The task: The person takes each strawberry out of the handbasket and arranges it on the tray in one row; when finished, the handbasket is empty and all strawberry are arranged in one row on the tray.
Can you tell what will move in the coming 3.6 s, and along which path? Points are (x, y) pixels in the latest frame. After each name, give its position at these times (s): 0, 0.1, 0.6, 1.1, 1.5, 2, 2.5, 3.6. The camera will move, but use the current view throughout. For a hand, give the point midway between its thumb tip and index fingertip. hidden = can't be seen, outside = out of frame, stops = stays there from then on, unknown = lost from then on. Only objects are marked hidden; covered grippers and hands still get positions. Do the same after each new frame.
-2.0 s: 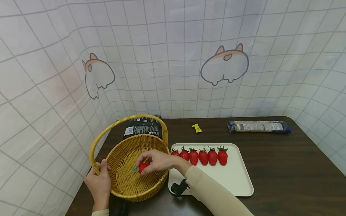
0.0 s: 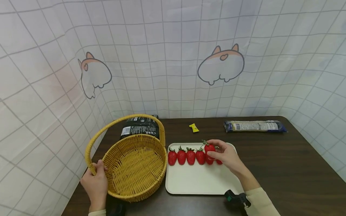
red strawberry: (210, 150) (213, 150) (232, 149) (233, 154) (232, 155) (230, 156) stops
right hand: (206, 146) (208, 146) (227, 143) (229, 147) (228, 148) stops

